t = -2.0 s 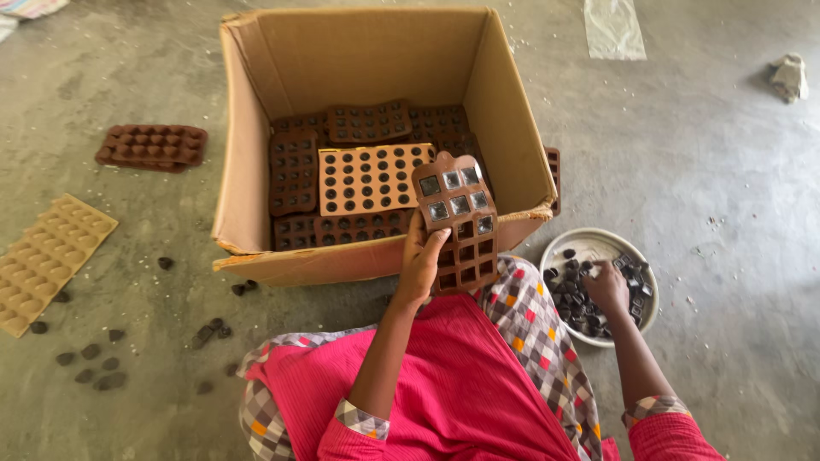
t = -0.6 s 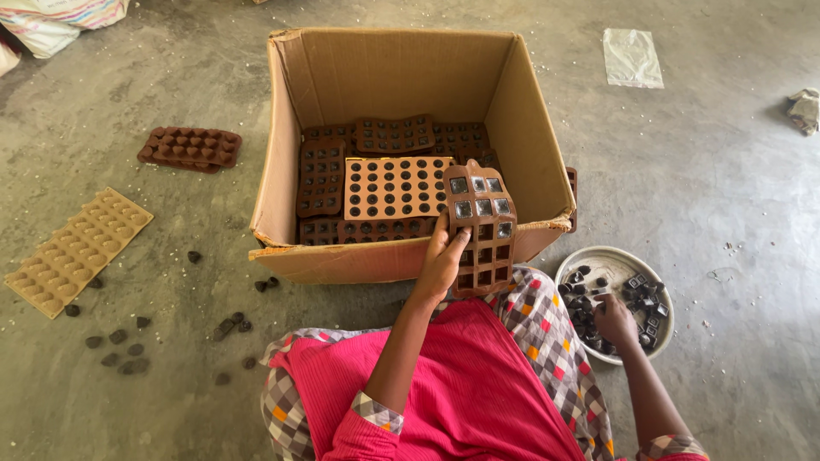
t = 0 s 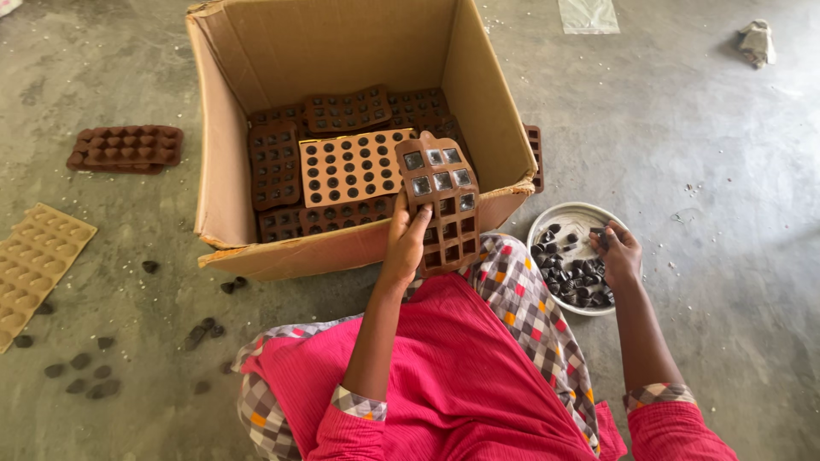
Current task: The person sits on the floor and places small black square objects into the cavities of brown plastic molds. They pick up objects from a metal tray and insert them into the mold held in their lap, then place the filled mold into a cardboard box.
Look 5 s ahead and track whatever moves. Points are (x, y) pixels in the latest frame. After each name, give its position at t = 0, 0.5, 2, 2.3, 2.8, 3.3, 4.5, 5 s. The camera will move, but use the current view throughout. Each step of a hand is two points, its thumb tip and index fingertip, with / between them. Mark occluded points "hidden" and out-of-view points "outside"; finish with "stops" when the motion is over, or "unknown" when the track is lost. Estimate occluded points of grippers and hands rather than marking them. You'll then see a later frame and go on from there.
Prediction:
small black square piece: (602, 239) hidden (452, 208) stops
left hand: (426, 208)/(420, 183) (425, 209)/(418, 184) (430, 204)/(429, 180) (430, 207)/(428, 181) (444, 211)/(421, 179) (407, 197)/(432, 181) (434, 206)/(424, 175) (429, 206)/(421, 177)
right hand: (608, 226)/(606, 221) (567, 250)/(567, 232) (466, 221)/(463, 215) (466, 224)/(459, 212) (487, 255)/(466, 236) (455, 228)/(457, 205) (589, 206)/(602, 198) (577, 273)/(580, 267)

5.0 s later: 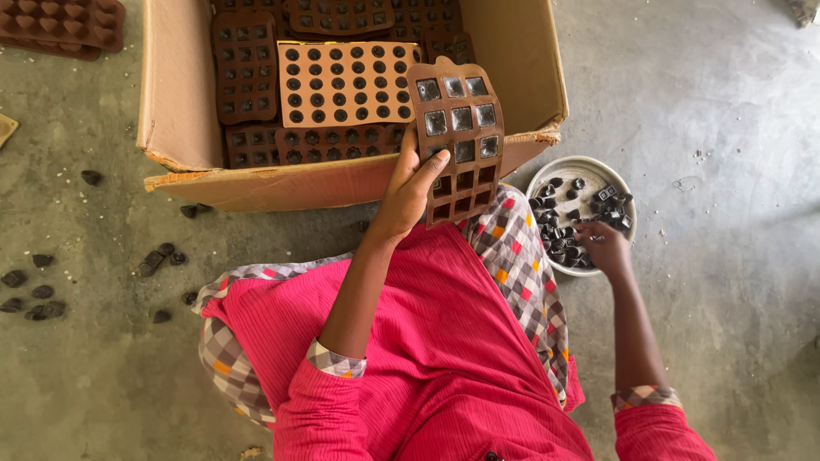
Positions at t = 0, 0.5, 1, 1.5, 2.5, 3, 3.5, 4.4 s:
brown square-cavity mold: (456, 140) (459, 137) (462, 138) (462, 138) (456, 133) (425, 105) (420, 104) (414, 107)
handful of black square pieces: hidden hidden hidden hidden hidden (575, 249) (634, 265) (648, 271)
left hand: (442, 153)/(434, 113) (444, 151)/(436, 112) (445, 151)/(437, 112) (446, 151)/(438, 112) (452, 170)/(425, 110) (431, 141)/(409, 102) (405, 116)/(393, 89) (399, 115)/(388, 87)
right hand: (576, 236)/(580, 229) (565, 226)/(568, 218) (579, 238)/(569, 243) (575, 231)/(577, 226) (546, 253)/(556, 231) (563, 250)/(572, 234) (658, 249)/(636, 248) (665, 250)/(662, 247)

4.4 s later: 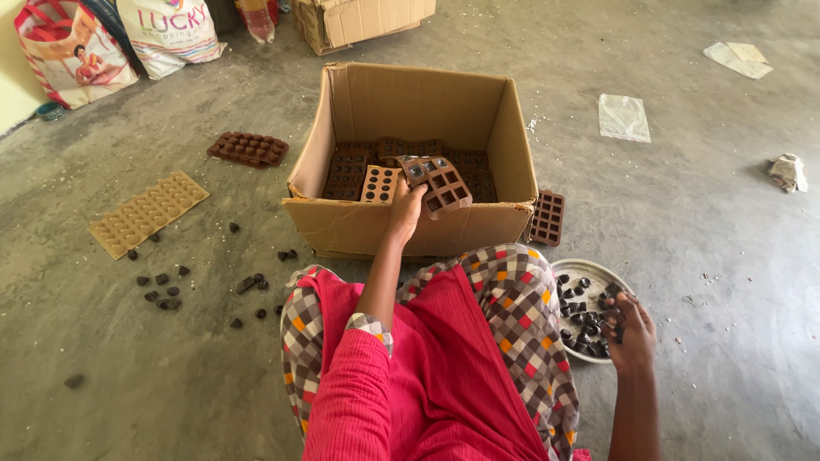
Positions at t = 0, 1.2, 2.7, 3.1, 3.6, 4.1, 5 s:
brown square-cavity mold: (434, 183) (413, 164) (428, 163) (428, 165) (426, 166) (424, 168) (430, 179)
handful of black square pieces: (615, 318) (432, 169) (437, 163) (437, 165) (433, 165) (445, 168) (464, 172)
left hand: (424, 185)/(421, 173) (408, 165)/(408, 155) (419, 159)/(425, 152) (412, 151)/(425, 155) (412, 151)/(424, 156) (412, 151)/(425, 158) (427, 174)/(425, 174)
right hand: (624, 297)/(623, 297) (430, 181)/(431, 168) (430, 171)/(432, 158) (427, 168)/(435, 165) (425, 168)/(433, 167) (427, 173)/(426, 166) (467, 161)/(468, 152)

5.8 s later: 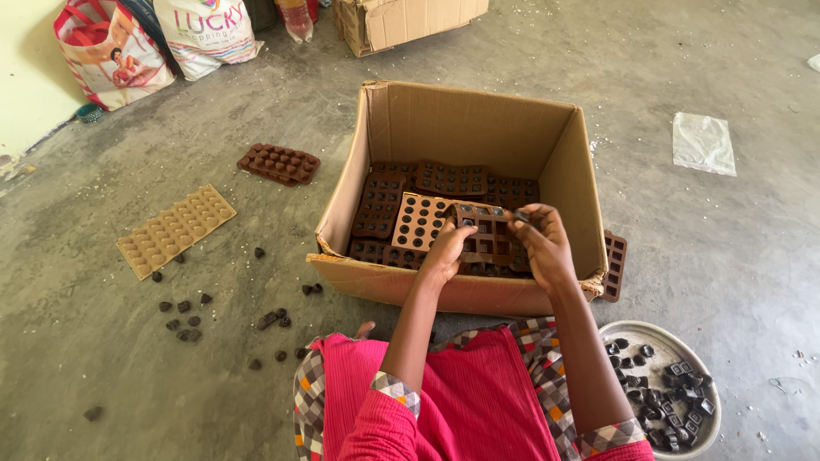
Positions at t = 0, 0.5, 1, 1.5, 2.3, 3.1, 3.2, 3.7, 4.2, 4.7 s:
handful of black square pieces: (524, 219) (500, 228) (493, 226) (493, 227) (489, 224) hidden hidden hidden hidden hidden
left hand: (477, 228)/(474, 218) (483, 232)/(480, 217) (487, 238)/(477, 212) (486, 237)/(483, 216) (477, 230)/(480, 216) (473, 227)/(469, 211) (474, 229)/(454, 214) (480, 229)/(477, 215) stops
right hand: (520, 221)/(524, 211) (499, 228)/(505, 230) (496, 233)/(497, 221) (495, 238)/(503, 223) (502, 238)/(495, 224) (476, 319)/(464, 321) (425, 342)/(421, 330) (376, 315)/(378, 312) (369, 320)/(369, 311) (432, 365)/(424, 345)

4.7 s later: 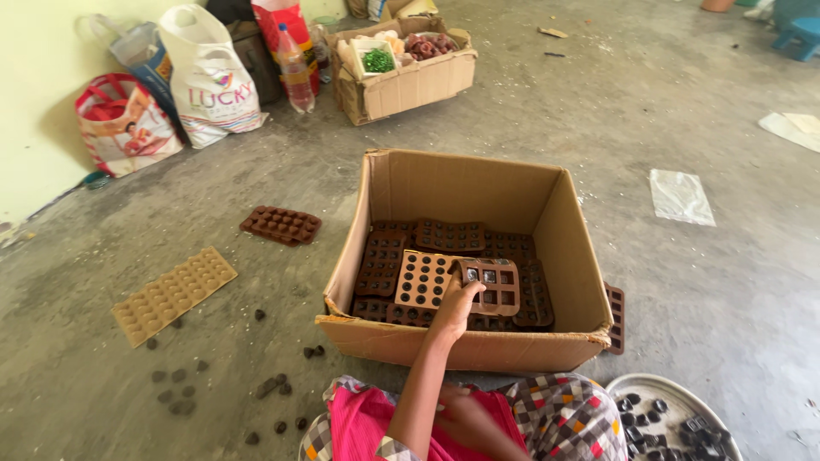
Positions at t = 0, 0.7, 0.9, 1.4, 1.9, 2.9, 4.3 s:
small black square piece: hidden hidden hidden hidden hidden (638, 337) (489, 287)
right hand: (437, 425)/(428, 405) (662, 455)/(692, 451) (662, 443)/(687, 442) (662, 450)/(667, 453) (675, 438)/(672, 427) (647, 345)/(643, 330) (511, 283)/(523, 268)

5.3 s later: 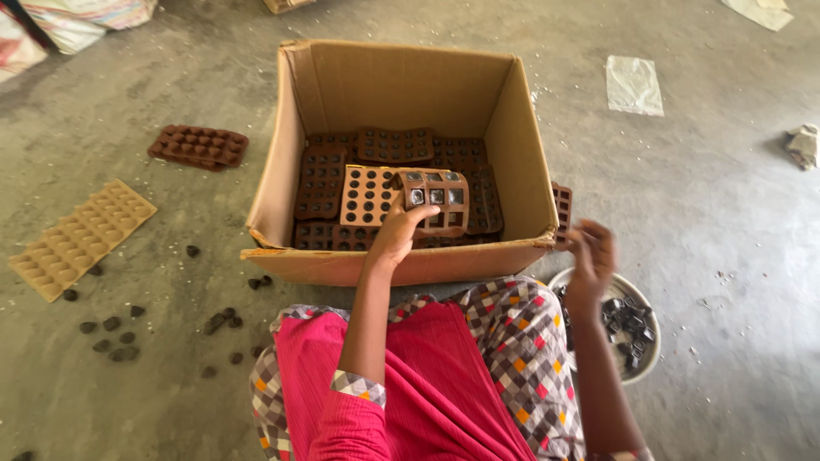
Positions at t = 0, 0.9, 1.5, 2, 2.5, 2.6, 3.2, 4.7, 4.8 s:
brown square-cavity mold: (433, 202) (430, 198) (430, 200) (430, 199) (430, 199) (429, 199) (429, 199) (418, 193) (416, 194)
small black square piece: hidden hidden hidden hidden hidden hidden (623, 305) (414, 206) (411, 209)
left hand: (438, 211)/(431, 185) (429, 208)/(422, 184) (430, 209)/(423, 187) (431, 208)/(424, 186) (430, 208)/(423, 185) (429, 208)/(422, 184) (429, 207)/(423, 184) (381, 174)/(418, 179) (377, 176)/(415, 179)
right hand: (576, 237)/(580, 226) (609, 332)/(603, 318) (606, 317)/(598, 299) (599, 322)/(592, 296) (597, 322)/(591, 305) (598, 320)/(595, 303) (633, 306)/(640, 293) (416, 216)/(422, 200) (419, 211)/(419, 198)

